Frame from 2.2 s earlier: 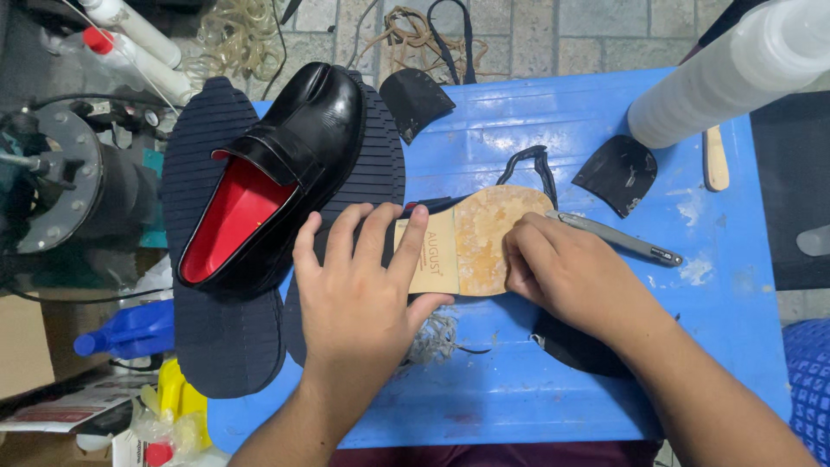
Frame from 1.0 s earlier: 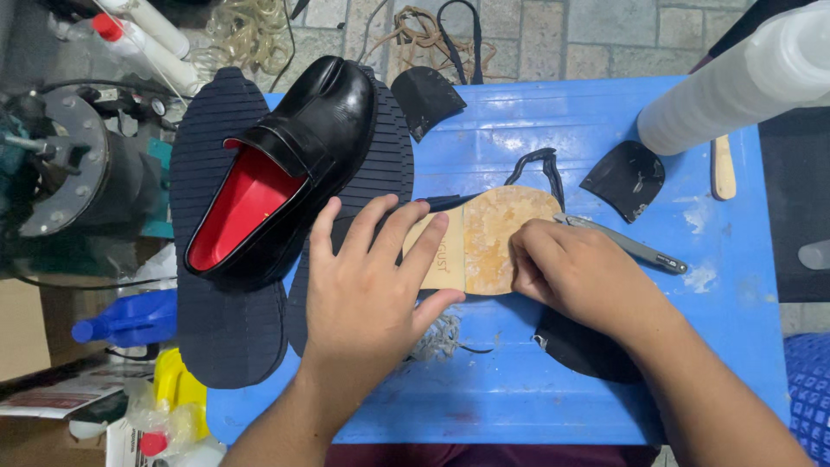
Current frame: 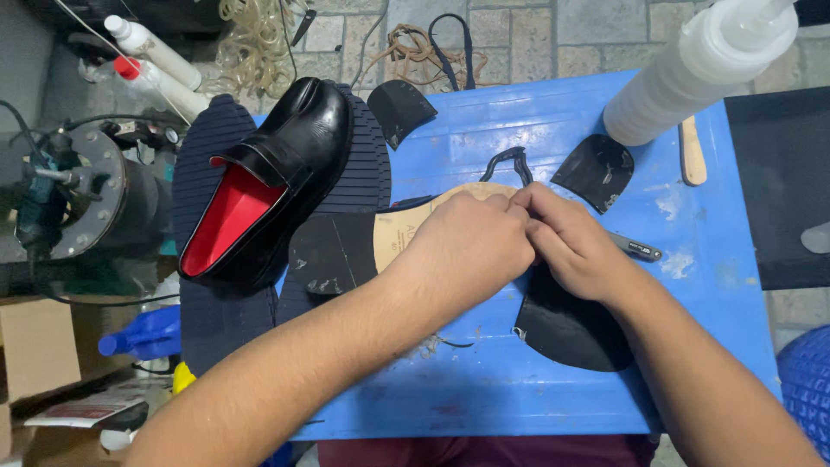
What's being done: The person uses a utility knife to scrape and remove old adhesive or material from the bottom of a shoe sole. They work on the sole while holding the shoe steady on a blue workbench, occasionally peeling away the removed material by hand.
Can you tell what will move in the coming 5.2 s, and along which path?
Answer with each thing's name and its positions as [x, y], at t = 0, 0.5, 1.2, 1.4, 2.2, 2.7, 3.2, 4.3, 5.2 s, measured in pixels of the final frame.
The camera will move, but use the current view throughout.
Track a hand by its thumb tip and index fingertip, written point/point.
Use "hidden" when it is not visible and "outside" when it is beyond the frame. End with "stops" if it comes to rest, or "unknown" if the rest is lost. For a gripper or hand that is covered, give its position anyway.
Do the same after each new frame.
black loafer with exposed tan sole: [409, 240] [405, 237] [432, 247] [426, 244] [425, 257] [426, 219] [422, 215] [431, 216] [437, 202]
red and silver utility knife: [622, 244] [622, 244] [622, 244] [622, 244] [575, 216] [567, 235] hidden [565, 236] [565, 251]
left hand: [499, 247]/[500, 234] [505, 253]/[491, 236] [443, 240]/[427, 227] [448, 275]/[448, 216] [426, 254]/[456, 210] [414, 266]/[429, 242] [425, 270]/[432, 250] [432, 263]/[427, 256] [453, 269]/[451, 226]
right hand: [528, 223]/[516, 220] [523, 223]/[514, 222] [505, 253]/[498, 245] [507, 280]/[506, 269] [533, 223]/[524, 201] [504, 267]/[493, 246] [504, 267]/[496, 248] [502, 265]/[490, 244] [505, 275]/[477, 249]

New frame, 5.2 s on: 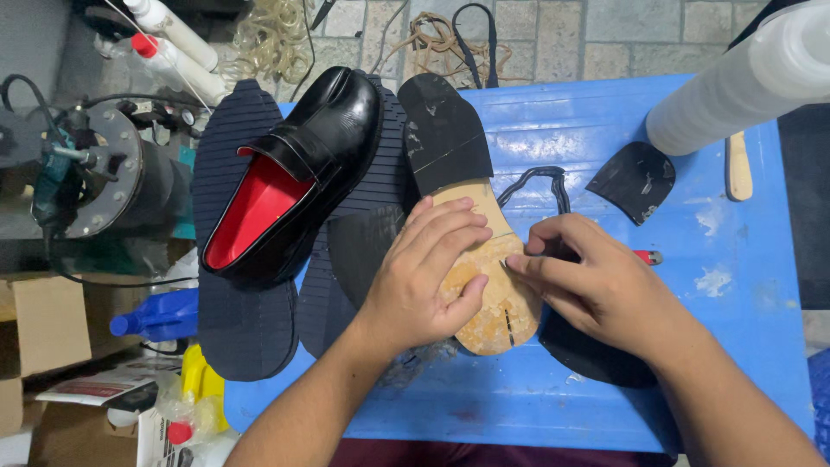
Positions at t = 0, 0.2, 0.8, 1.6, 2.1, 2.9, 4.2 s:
right hand: [536, 289]/[509, 260] [529, 288]/[515, 265] [532, 285]/[503, 255] [548, 261]/[531, 235] [535, 282]/[515, 249] [531, 275]/[511, 243] [526, 279]/[511, 247]

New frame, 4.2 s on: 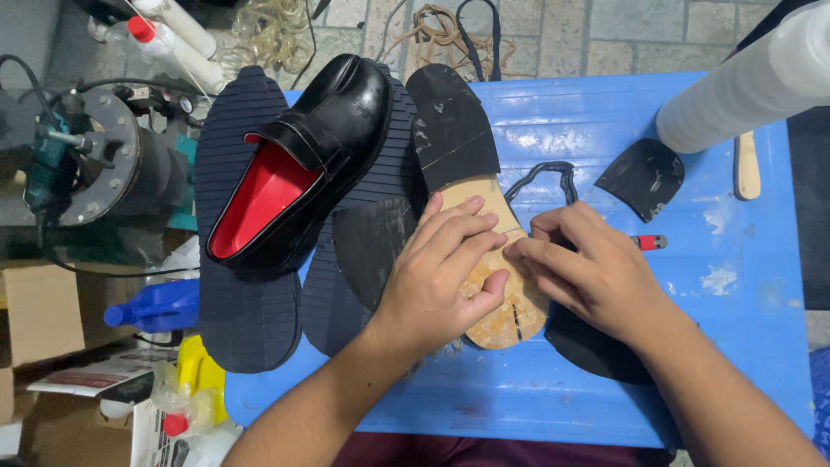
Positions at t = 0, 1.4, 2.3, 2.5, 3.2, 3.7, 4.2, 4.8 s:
black loafer with exposed tan sole: [475, 202] [452, 217] [452, 214] [454, 223] [451, 220] [460, 215] stops
red and silver utility knife: [590, 246] [639, 245] stops
left hand: [502, 274]/[502, 241] [496, 294]/[488, 262] [482, 271]/[477, 248] [491, 289]/[503, 243] [484, 270]/[489, 252] [493, 263]/[482, 236] [484, 255]/[481, 239] [499, 260]/[496, 235]
right hand: [532, 274]/[519, 243] [520, 302]/[517, 251] [515, 304]/[517, 253] [514, 303]/[519, 254] [514, 307]/[511, 238] [498, 288]/[497, 241] [501, 256]/[511, 242] [511, 255]/[516, 243]

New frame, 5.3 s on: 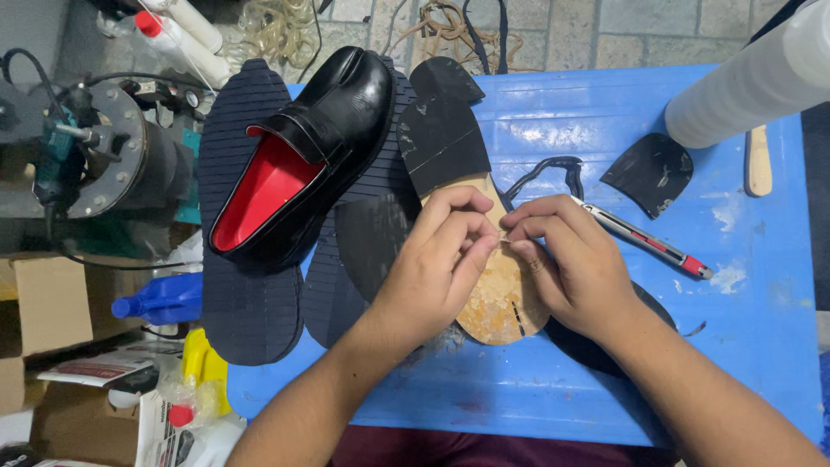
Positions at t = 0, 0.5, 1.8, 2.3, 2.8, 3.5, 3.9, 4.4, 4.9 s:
black loafer with exposed tan sole: [464, 208] [460, 207] [457, 214] [461, 203] [467, 200] [488, 203] [484, 206] [479, 205] [475, 205]
red and silver utility knife: [641, 239] [641, 239] [641, 239] [620, 237] [624, 224] [586, 257] [576, 256] [597, 249] [629, 234]
left hand: [493, 244]/[491, 233] [503, 262]/[501, 241] [486, 232]/[487, 214] [505, 319]/[496, 225] [495, 289]/[480, 207] [509, 292]/[503, 217] [506, 289]/[496, 225] [493, 253]/[496, 235] [480, 242]/[481, 233]
right hand: [514, 245]/[521, 235] [523, 235]/[525, 228] [521, 262]/[520, 235] [563, 247]/[569, 210] [584, 224]/[580, 199] [528, 277]/[506, 246] [521, 267]/[506, 243] [547, 250]/[549, 222] [562, 223]/[564, 204]

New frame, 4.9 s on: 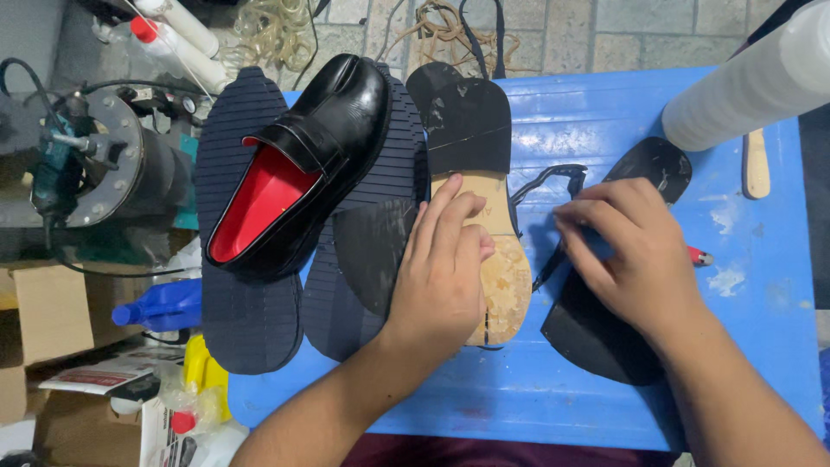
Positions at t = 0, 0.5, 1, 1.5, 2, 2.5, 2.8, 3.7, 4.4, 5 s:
black loafer with exposed tan sole: [476, 211] [472, 212] [475, 212] [481, 210] [469, 210] [451, 236] [430, 271] [443, 249] stops
red and silver utility knife: [629, 239] [643, 242] [643, 242] [643, 242] [643, 242] [643, 242] [643, 242] [636, 206] [560, 245] [560, 244]
left hand: [482, 249]/[482, 240] [482, 241]/[480, 236] [477, 237]/[478, 235] [471, 241]/[458, 239] [464, 217]/[392, 142] [399, 255]/[291, 198] [478, 344]/[506, 212] [506, 297]/[471, 182] stops
right hand: [562, 227]/[564, 209] [501, 281]/[504, 235] [501, 282]/[505, 237] [529, 268]/[515, 247] [508, 301]/[519, 220] [535, 248]/[512, 214] [528, 262]/[512, 229] [603, 210]/[605, 182] [525, 242]/[515, 212] [527, 244]/[514, 212]

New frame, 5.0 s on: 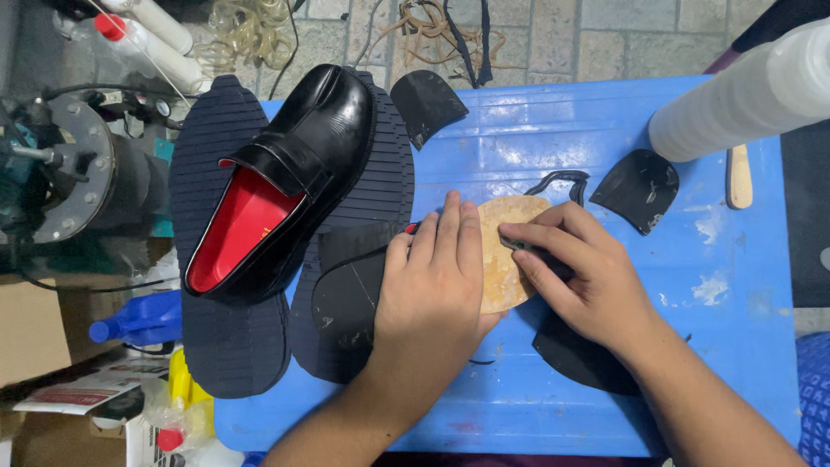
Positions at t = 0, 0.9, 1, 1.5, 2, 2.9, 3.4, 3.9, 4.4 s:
left hand: [496, 312]/[468, 206] [501, 309]/[469, 205] [499, 311]/[469, 205] [504, 331]/[469, 207] [508, 289]/[483, 209] [509, 288]/[483, 207] [502, 285]/[486, 209] [506, 285]/[486, 205] [501, 271]/[485, 207]

